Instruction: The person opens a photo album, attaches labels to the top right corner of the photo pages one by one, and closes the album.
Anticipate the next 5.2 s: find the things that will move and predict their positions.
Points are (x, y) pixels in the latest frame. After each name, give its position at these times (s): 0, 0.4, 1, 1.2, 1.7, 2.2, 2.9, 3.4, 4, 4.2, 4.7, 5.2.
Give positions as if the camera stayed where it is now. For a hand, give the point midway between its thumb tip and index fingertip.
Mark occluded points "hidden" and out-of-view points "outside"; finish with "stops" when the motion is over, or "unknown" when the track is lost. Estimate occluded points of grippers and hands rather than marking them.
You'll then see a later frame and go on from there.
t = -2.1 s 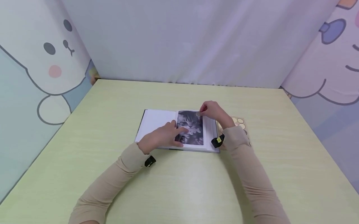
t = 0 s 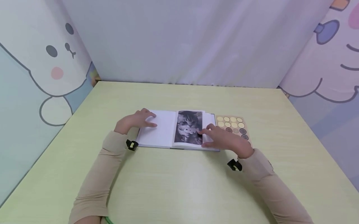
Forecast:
photo album: (177, 130) (177, 130) (177, 130) (177, 130) (178, 129) (182, 127) (195, 126) (204, 128) (192, 124) (193, 124) stops
left hand: (155, 121) (149, 114) (150, 111) (148, 109) (149, 105) (160, 104) (191, 128) (197, 147) (187, 137) stops
right hand: (201, 140) (202, 142) (202, 144) (202, 144) (201, 143) (202, 143) (214, 126) (221, 130) (207, 131) (209, 131) (217, 133) (215, 134)

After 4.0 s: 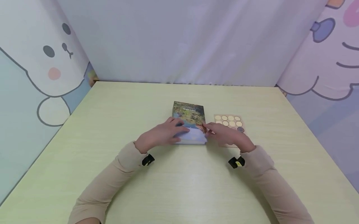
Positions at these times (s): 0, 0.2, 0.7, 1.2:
right hand: (205, 130) (207, 130) (215, 132) (213, 133)

